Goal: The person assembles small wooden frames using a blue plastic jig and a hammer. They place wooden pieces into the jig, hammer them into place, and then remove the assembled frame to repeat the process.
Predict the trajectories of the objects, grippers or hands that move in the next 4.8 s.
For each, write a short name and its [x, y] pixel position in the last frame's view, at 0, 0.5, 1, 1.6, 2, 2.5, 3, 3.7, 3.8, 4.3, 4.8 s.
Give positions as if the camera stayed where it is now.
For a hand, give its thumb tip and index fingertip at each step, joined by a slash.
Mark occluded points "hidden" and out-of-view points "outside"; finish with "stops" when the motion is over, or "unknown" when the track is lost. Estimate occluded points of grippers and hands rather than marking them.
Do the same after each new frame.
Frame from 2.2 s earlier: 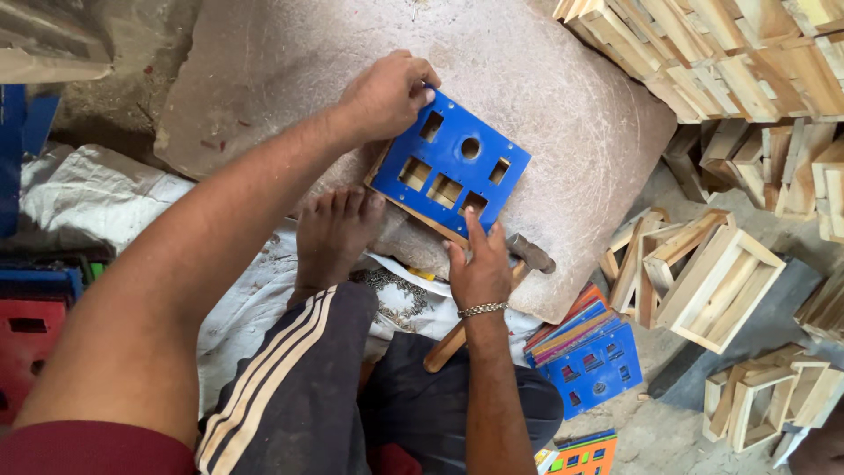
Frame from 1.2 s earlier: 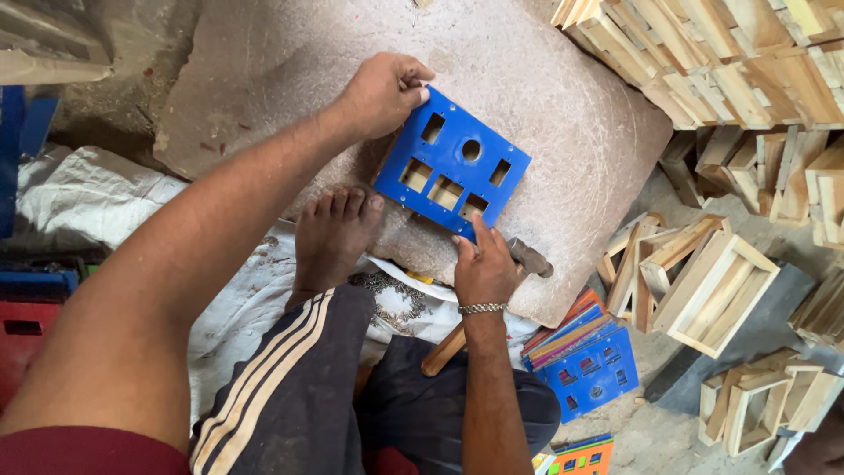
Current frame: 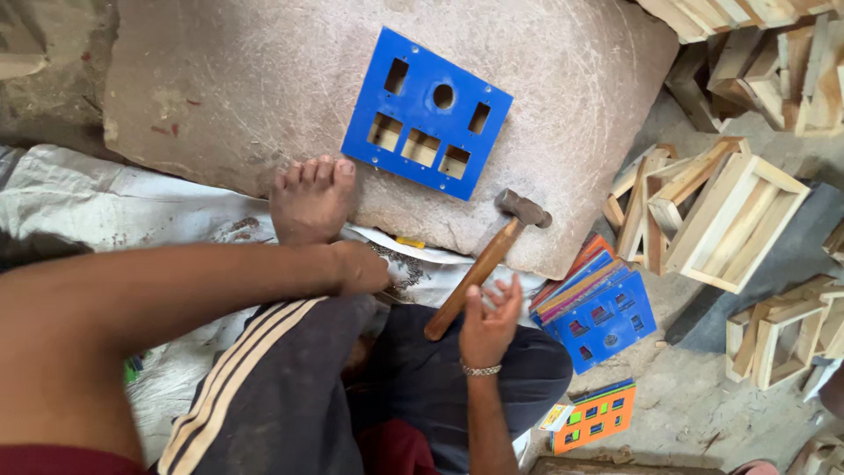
wooden-handled hammer: [484, 267] [471, 272] [474, 270] [477, 266] [475, 266] [476, 271] [496, 261] [507, 168] [514, 168] [521, 174] [635, 187]
small nail: hidden hidden [421, 268] [461, 157] [493, 100] [490, 98] [490, 97] [484, 93] stops
left hand: [371, 286]/[375, 281] [368, 288]/[369, 279] [420, 285]/[416, 286] [461, 154]/[454, 159] [486, 99]/[491, 96] [485, 97]/[490, 94] [486, 99]/[487, 99] [476, 96]/[478, 49] [477, 95]/[477, 49] [475, 95]/[475, 47] [473, 96]/[472, 44]
right hand: [472, 288]/[514, 273] [463, 288]/[470, 274] [462, 285]/[456, 278] [462, 283]/[453, 284] [461, 283]/[452, 285] [465, 283]/[456, 277] [475, 282]/[501, 254] [482, 209]/[518, 175] [485, 207]/[522, 173] [489, 211]/[528, 179] [549, 240]/[616, 223]

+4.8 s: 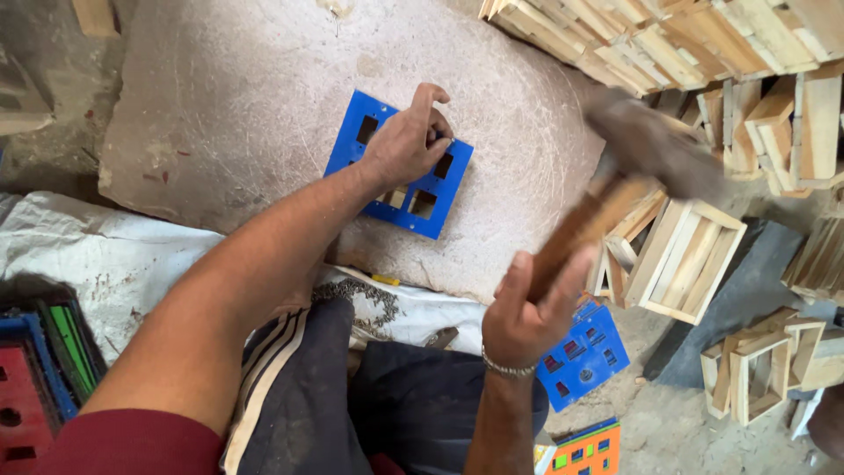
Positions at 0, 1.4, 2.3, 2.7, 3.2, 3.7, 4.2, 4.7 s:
blue plastic plate with cutouts: [410, 187] [414, 193] [404, 167] stops
wooden-handled hammer: [589, 218] [468, 208] [469, 302] [471, 301] [473, 302] [473, 302] [472, 299] [458, 271]
left hand: [446, 142]/[442, 100] [435, 127]/[435, 108] [351, 323]/[356, 320] [360, 320]/[361, 317] [423, 255]/[417, 252] [381, 110]/[387, 106] [385, 103]/[388, 104] [386, 111]/[389, 112]
right hand: [518, 267]/[576, 250] [455, 243]/[490, 215] [457, 308]/[488, 283] [459, 309]/[491, 286] [461, 310]/[492, 287] [460, 310]/[491, 286] [461, 307]/[492, 284] [435, 293]/[472, 260]

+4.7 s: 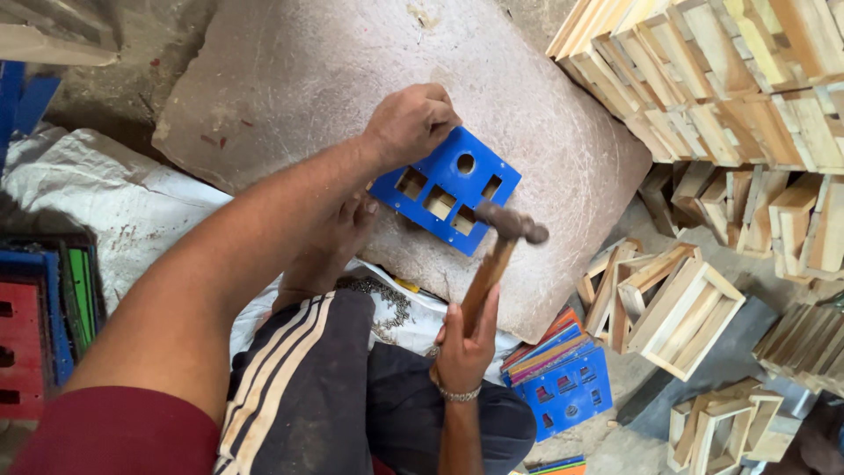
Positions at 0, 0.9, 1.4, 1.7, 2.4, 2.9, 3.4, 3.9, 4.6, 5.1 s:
blue plastic plate with cutouts: [446, 179] [446, 179] [446, 179] [442, 184] [436, 182] [436, 183] [440, 183] [435, 218] [474, 221] [490, 197]
small wooden box frame: [439, 202] [439, 202] [439, 202] [435, 205] [431, 207] [431, 206] [435, 206] [450, 204] [494, 202] [509, 175]
wooden-handled hammer: [481, 290] [478, 192] [472, 191] [584, 206] [461, 190] [484, 192] [426, 325] [507, 274] [466, 346] [531, 285]
left hand: [449, 124]/[452, 125] [440, 121]/[437, 86] [440, 124]/[435, 86] [429, 114]/[432, 85] [422, 109]/[426, 84] [424, 109]/[426, 91] [444, 141]/[428, 127] [448, 188]/[446, 179] [465, 201]/[489, 161] [471, 182]/[469, 151]
right hand: [455, 307]/[496, 282] [450, 226]/[483, 191] [450, 231]/[481, 192] [517, 253]/[580, 227] [449, 226]/[484, 193] [451, 235]/[488, 203] [405, 342]/[443, 313] [482, 276]/[528, 256] [442, 352]/[482, 332] [486, 317]/[533, 294]

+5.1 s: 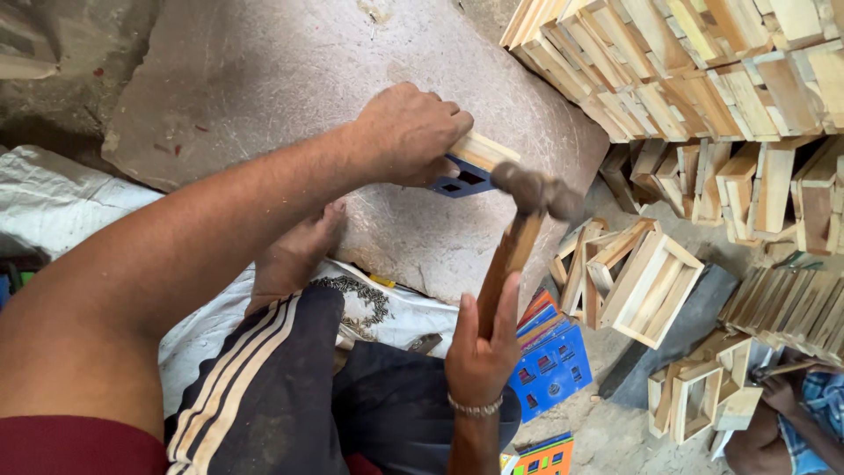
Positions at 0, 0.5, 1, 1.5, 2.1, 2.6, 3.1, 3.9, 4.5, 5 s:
blue plastic plate with cutouts: [460, 178] [412, 177] [405, 159] stops
small wooden box frame: [477, 156] [426, 159] [422, 137] stops
wooden-handled hammer: [506, 264] [475, 318] [444, 318] [449, 305] [449, 314] [445, 322] [446, 322] [449, 309] [468, 204] [468, 192]
small nail: hidden hidden hidden hidden hidden [447, 190] [458, 124] [452, 124] stops
left hand: [442, 167]/[438, 136] [433, 165]/[422, 150] [409, 273]/[413, 275] [344, 325]/[346, 319] [365, 325]/[370, 318] [441, 192]/[438, 192] [448, 123]/[457, 122] [447, 126]/[448, 124] [440, 124]/[442, 91] [441, 125]/[439, 93]
right hand: [465, 299]/[509, 273] [449, 330]/[490, 303] [437, 326]/[438, 312] [430, 310]/[459, 291] [437, 322]/[444, 305] [433, 328]/[446, 306] [432, 328]/[444, 306] [430, 328]/[461, 302] [444, 238]/[480, 209] [448, 230]/[481, 198]

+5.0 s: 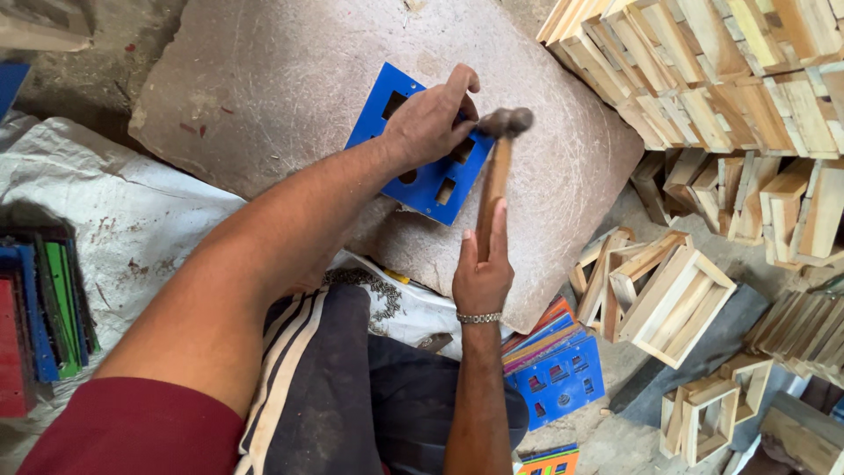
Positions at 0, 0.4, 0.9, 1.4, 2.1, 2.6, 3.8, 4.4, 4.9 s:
blue plastic plate with cutouts: [431, 172] [431, 172] [431, 172] [430, 177] [419, 154] stops
small wooden box frame: [459, 152] [459, 152] [459, 152] [460, 157] [433, 133] stops
wooden-handled hammer: [494, 195] [497, 194] [505, 204] [486, 196] [491, 294] [468, 320] [473, 323] [474, 316] [463, 221]
left hand: [470, 124]/[471, 90] [469, 122]/[469, 88] [464, 124]/[463, 87] [453, 111]/[462, 89] [460, 125]/[471, 98] [361, 307]/[361, 301] [416, 73]/[424, 68] [420, 79]/[425, 80] [415, 85]/[416, 84]
right hand: [471, 234]/[508, 203] [472, 235]/[507, 203] [480, 238]/[523, 209] [482, 232]/[524, 202] [464, 310]/[504, 291] [460, 328]/[451, 315] [483, 338]/[459, 306] [470, 330]/[457, 309] [437, 265]/[470, 233]

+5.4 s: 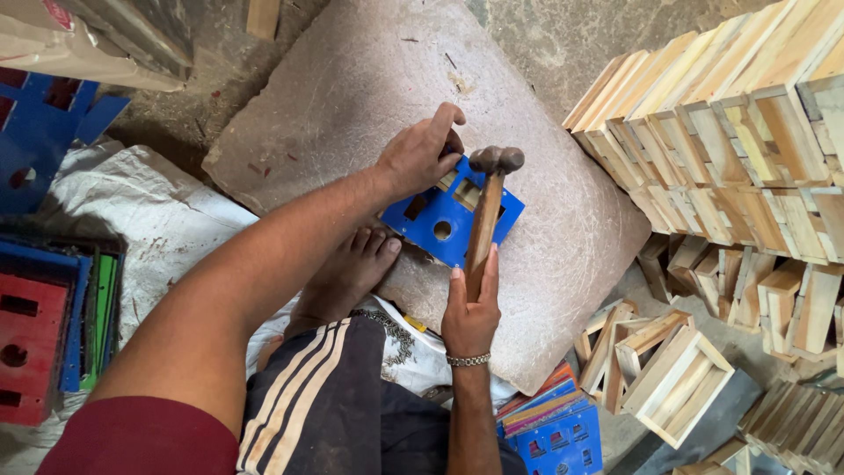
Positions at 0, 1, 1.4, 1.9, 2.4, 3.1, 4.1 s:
blue plastic plate with cutouts: [450, 210] [450, 210] [450, 210] [450, 210] [456, 218] [455, 217] [527, 241]
small wooden box frame: [467, 193] [467, 193] [467, 193] [467, 193] [469, 201] [470, 203] [524, 234]
wooden-handled hammer: [483, 231] [493, 226] [511, 236] [500, 234] [702, 376] [488, 235] [513, 359]
left hand: [454, 155]/[457, 122] [453, 155]/[451, 121] [453, 157]/[451, 123] [453, 157]/[451, 124] [445, 150]/[448, 122] [441, 149]/[446, 126] [475, 268]/[480, 264]
right hand: [457, 270]/[493, 244] [466, 270]/[505, 242] [476, 282]/[515, 255] [469, 273]/[509, 248] [554, 318]/[615, 303] [460, 269]/[491, 250] [505, 332]/[509, 322]

